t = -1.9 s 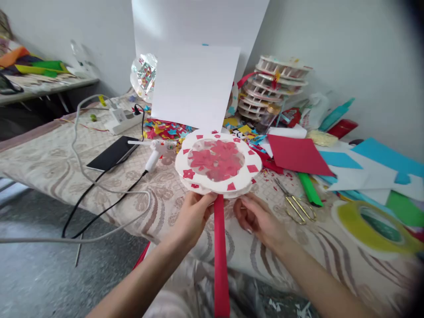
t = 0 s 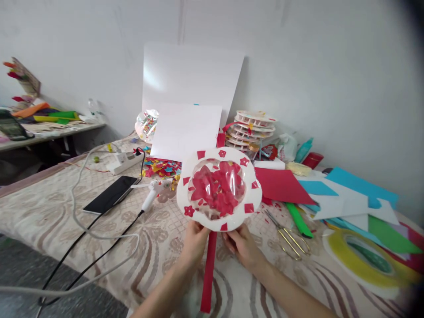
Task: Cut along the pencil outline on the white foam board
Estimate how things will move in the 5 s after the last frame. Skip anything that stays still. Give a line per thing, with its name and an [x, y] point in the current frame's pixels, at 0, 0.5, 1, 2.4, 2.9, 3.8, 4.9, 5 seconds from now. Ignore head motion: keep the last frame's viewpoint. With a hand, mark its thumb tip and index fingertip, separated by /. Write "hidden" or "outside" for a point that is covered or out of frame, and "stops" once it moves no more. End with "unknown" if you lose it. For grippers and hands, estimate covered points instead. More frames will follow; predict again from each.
white and red flower lantern: [219, 188] [219, 189] [219, 188] [224, 194] [223, 193] [221, 193] [234, 195] [235, 196]
left hand: [221, 223]/[217, 215] [223, 225]/[219, 214] [221, 222]/[218, 211] [225, 226]/[221, 218] [224, 225]/[219, 216] [223, 224]/[218, 218] [192, 198]/[196, 199] [193, 196]/[196, 198]
right hand: [224, 224]/[225, 241] [226, 224]/[227, 239] [225, 226]/[228, 238] [260, 179]/[254, 181] [273, 187]/[269, 189] [267, 193]/[255, 203] [257, 199]/[253, 194] [256, 200]/[252, 195]

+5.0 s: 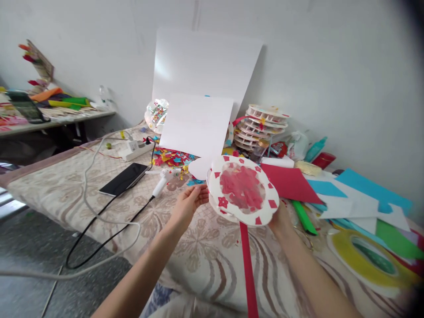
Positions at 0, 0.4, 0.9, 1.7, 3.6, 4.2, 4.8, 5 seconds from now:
white and red flower lantern: [242, 189] [240, 193] [241, 194] [238, 179] [229, 213] [231, 225] [241, 231] [249, 214]
translucent glue stick: hidden hidden hidden hidden [272, 191] [290, 140] [293, 137] [304, 114]
left hand: [203, 185]/[206, 188] [206, 181]/[204, 188] [205, 181]/[206, 187] [210, 185]/[208, 188] [204, 199]/[204, 190] [202, 204]/[203, 197] [211, 208]/[211, 196] [214, 202]/[216, 189]

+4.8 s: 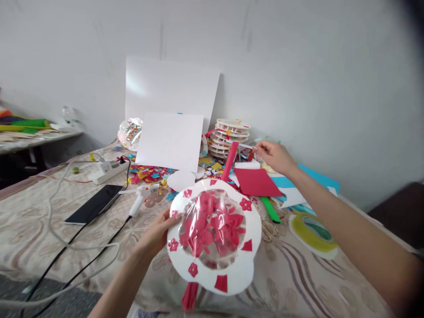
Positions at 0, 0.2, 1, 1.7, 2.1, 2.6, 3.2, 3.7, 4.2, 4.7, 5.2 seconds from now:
white and red flower lantern: [214, 231] [218, 215] [219, 140] [229, 137] [227, 135] [228, 138] [221, 140] [220, 146] [214, 151] [220, 154] [219, 158]
translucent glue stick: [245, 147] [248, 130] [253, 51] [264, 31] [266, 28] [267, 30] [262, 26] [255, 37] [252, 44] [250, 51] [265, 34]
left hand: [185, 216]/[187, 206] [187, 210]/[190, 199] [187, 191]/[188, 189] [195, 199]/[194, 206] [197, 201]/[195, 206] [191, 181]/[191, 179] [197, 154]/[199, 159] [195, 157]/[200, 161] [194, 164]/[198, 163] [202, 175]/[200, 172] [212, 198]/[199, 179]
right hand: [254, 148]/[257, 155] [255, 130]/[257, 138] [266, 45]/[264, 60] [279, 23]/[275, 45] [282, 23]/[277, 39] [281, 27]/[278, 41] [275, 27]/[274, 40] [267, 39]/[267, 46] unknown

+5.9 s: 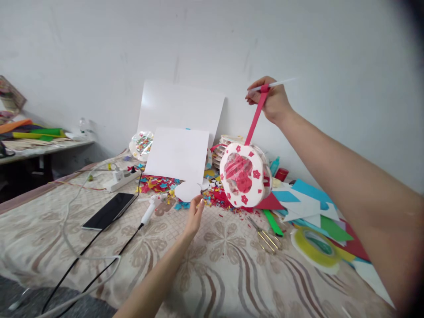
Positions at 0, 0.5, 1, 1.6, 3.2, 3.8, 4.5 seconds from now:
white and red flower lantern: [244, 175] [237, 177] [243, 184] [237, 188] [215, 163] [232, 155] [246, 154]
translucent glue stick: [272, 85] [271, 76] [264, 89] [260, 102] [248, 92] [253, 83] [267, 78]
left hand: [203, 200]/[203, 198] [206, 186]/[211, 187] [214, 197]/[214, 194] [211, 203]/[209, 199] [196, 194]/[207, 199] [201, 203]/[204, 205] unknown
right hand: [244, 91]/[252, 92] [242, 83]/[249, 82] [243, 91]/[250, 93] [236, 105]/[242, 106] [243, 100]/[248, 98] [264, 98]/[261, 92] [276, 92]/[280, 86]

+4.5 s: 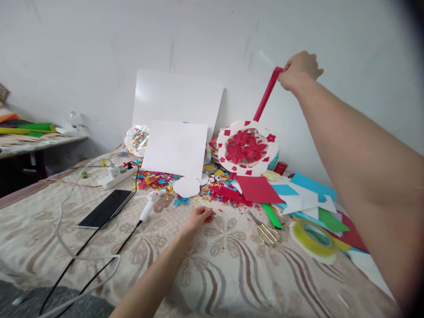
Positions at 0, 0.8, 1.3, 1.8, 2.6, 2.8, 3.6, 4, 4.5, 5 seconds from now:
white and red flower lantern: [247, 148] [250, 138] [246, 137] [230, 148] [222, 170] [220, 170] [213, 168] [221, 155] [228, 140] [234, 128]
translucent glue stick: [272, 64] [268, 63] [269, 70] [255, 78] [236, 108] [237, 108] [239, 156] [249, 145] [250, 135] [251, 127]
right hand: [281, 80]/[285, 73] [278, 71]/[278, 70] [266, 77]/[268, 75] [253, 85]/[255, 84] [245, 116]/[245, 118] [248, 115]/[248, 118] [235, 160]/[241, 168] [241, 151]/[248, 160] unknown

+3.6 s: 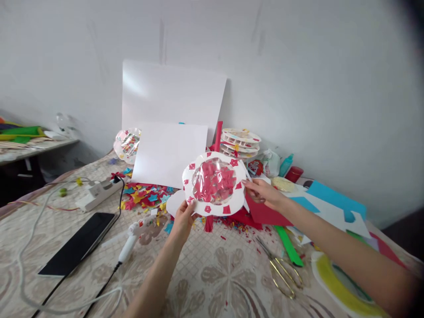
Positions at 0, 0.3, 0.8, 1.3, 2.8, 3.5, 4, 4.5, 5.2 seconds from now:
white and red flower lantern: [214, 183] [223, 165] [232, 145] [240, 128] stops
translucent glue stick: [246, 174] [261, 159] [261, 142] [261, 129] hidden hidden hidden hidden hidden
white foam board with pencil outlines: [170, 155] [170, 155] [170, 155] [170, 155] [172, 156] [229, 88] [250, 182] [270, 267] [210, 317]
left hand: [195, 201]/[196, 198] [187, 196]/[193, 195] [194, 202]/[199, 202] [198, 204]/[202, 204] [211, 218]/[210, 221] [214, 214]/[213, 211] unknown
right hand: [241, 181]/[250, 190] [250, 168]/[258, 178] unknown

